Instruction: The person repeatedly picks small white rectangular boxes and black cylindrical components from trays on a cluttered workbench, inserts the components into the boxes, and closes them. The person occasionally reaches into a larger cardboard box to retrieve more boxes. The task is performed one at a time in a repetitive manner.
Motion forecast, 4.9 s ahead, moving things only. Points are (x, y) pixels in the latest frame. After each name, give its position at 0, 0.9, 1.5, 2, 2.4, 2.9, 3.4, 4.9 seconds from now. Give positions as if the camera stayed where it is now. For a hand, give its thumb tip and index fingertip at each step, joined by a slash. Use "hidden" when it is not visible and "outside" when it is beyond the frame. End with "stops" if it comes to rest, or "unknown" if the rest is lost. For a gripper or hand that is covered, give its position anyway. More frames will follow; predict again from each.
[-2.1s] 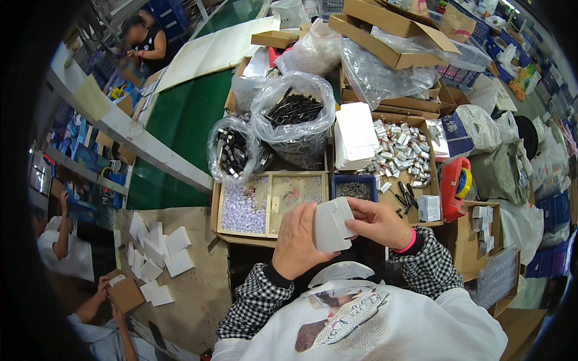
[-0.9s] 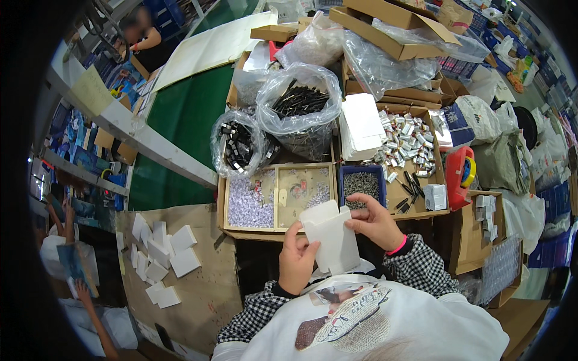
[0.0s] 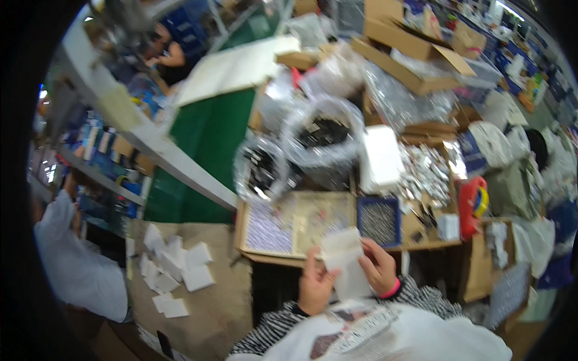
small white cardboard box: (346, 264) (344, 271) (354, 285) (352, 278) (347, 259) (348, 261) (348, 287) (355, 286)
left hand: (338, 273)/(317, 248) (325, 264)/(319, 243) (338, 274)/(341, 267) (348, 266)/(331, 242) (355, 272)/(326, 240) (358, 276)/(329, 245) (340, 275)/(333, 252) (344, 278)/(344, 263)
right hand: (359, 259)/(360, 240) (357, 258)/(349, 240) (365, 260)/(360, 257) (361, 259)/(353, 245) (359, 248)/(353, 237) (359, 246)/(354, 238) (358, 270)/(350, 255) (360, 274)/(357, 261)

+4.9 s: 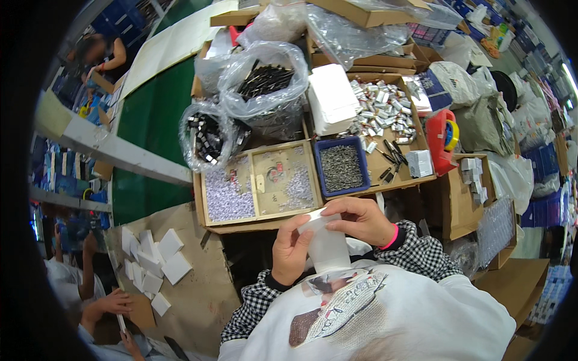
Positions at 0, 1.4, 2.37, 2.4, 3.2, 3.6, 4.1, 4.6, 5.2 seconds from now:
small white cardboard box: (327, 242) (351, 225) (337, 225) (336, 225) (324, 230) (320, 237) (347, 236) (358, 224) (360, 217)
piece of clear tape: hidden (449, 166) (374, 193) (369, 193) (323, 216) hidden hidden hidden hidden
left hand: (312, 234)/(308, 217) (340, 209)/(337, 195) (331, 219)/(328, 201) (331, 220)/(328, 202) (317, 232)/(317, 214) (313, 228)/(308, 217) (332, 252)/(354, 207) (356, 253)/(352, 204) (364, 245)/(353, 198)
right hand: (330, 227)/(323, 212) (456, 169)/(450, 170) (381, 197)/(375, 182) (373, 200)/(368, 179) (327, 216)/(330, 200) (324, 240)/(326, 218) (341, 218)/(333, 202) (420, 156)/(414, 149) (426, 167)/(421, 155)

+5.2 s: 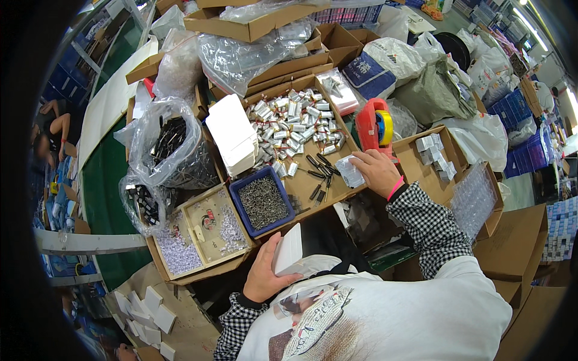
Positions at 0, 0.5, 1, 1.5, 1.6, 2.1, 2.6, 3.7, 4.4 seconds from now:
small white cardboard box: (289, 251) (289, 250) (281, 255) (269, 261) (263, 262) (254, 261) (249, 275) (245, 269) (254, 260)
small folded paper leaflet: (350, 171) (351, 169) (330, 166) (295, 170) (294, 170) (270, 213) (243, 266) hidden hidden
small black screwdriver: hidden hidden hidden hidden hidden hidden hidden (315, 189) (290, 187)
left hand: (301, 278)/(278, 234) (302, 276)/(278, 233) (296, 281)/(270, 239) (288, 287)/(256, 247) (284, 289)/(253, 248) (232, 274)/(269, 254) (237, 288)/(258, 260) (219, 283)/(261, 254) (231, 272)/(273, 253)
right hand: (363, 171)/(353, 160) (363, 171)/(360, 162) (337, 166)/(331, 146) (295, 168)/(299, 155) (296, 169)/(301, 155) (280, 210)/(275, 191) (258, 260)/(242, 253) (318, 189)/(315, 185) (293, 192)/(284, 187)

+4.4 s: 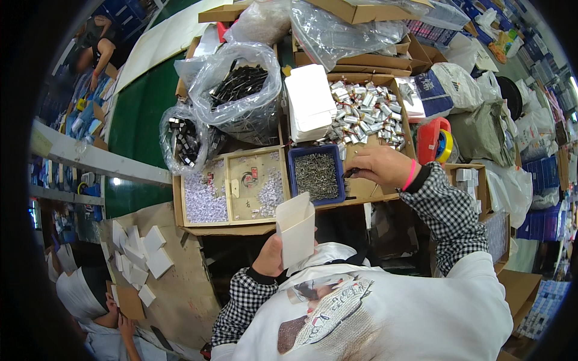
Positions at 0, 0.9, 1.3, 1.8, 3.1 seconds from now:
small white cardboard box: (296, 231) (252, 255) (223, 258) (217, 256) (212, 251)
left hand: (272, 236)/(313, 229) (217, 252)/(280, 246) (198, 280)/(245, 242) (228, 266)/(222, 239) (220, 261)/(215, 246)
right hand: (355, 176)/(347, 169) (252, 229)/(234, 220) (276, 173)/(277, 169) (268, 195)/(270, 190) (212, 183)/(213, 177)

